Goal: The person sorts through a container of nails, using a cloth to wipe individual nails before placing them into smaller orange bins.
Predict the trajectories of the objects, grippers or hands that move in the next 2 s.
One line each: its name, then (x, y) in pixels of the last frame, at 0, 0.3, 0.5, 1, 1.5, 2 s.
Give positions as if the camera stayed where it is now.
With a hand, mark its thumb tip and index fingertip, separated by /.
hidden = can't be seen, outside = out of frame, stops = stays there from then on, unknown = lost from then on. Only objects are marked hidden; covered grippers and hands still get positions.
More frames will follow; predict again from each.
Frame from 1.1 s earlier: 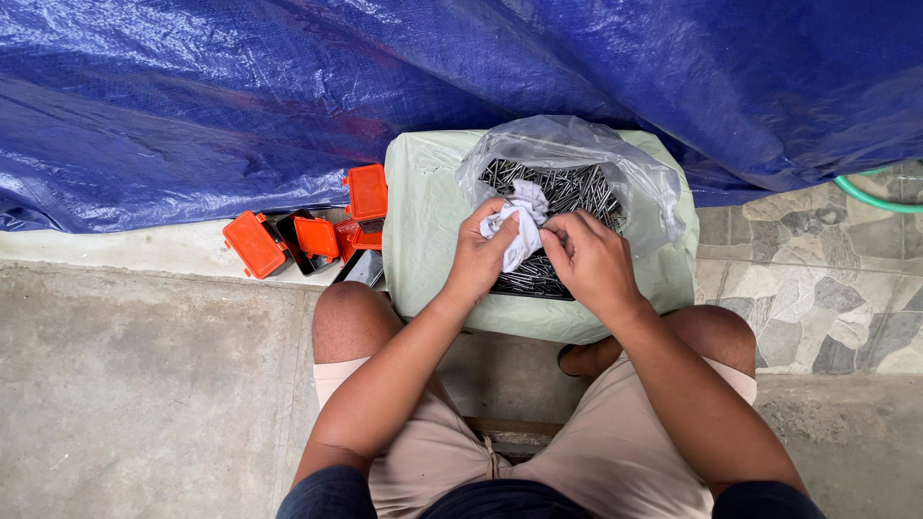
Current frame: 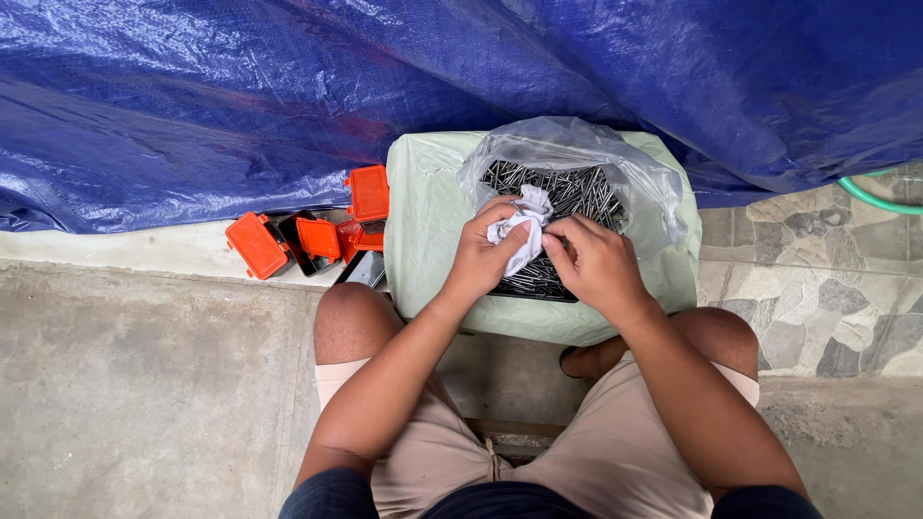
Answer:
crumpled white cloth: (524, 228) (534, 257) (543, 256) (514, 225) (473, 198) (476, 199)
steel nail: (542, 231) (540, 235) (587, 219) (532, 227) (529, 265) hidden
left hand: (531, 226)/(530, 221) (556, 260)/(553, 250) (554, 263)/(556, 254) (520, 221)/(522, 213) (466, 193)/(469, 192) (472, 193)/(473, 189)
right hand: (547, 238)/(550, 236) (546, 231)/(546, 228) (601, 199)/(593, 201) (538, 236)/(533, 227) (549, 267)/(541, 259) (599, 191)/(597, 181)

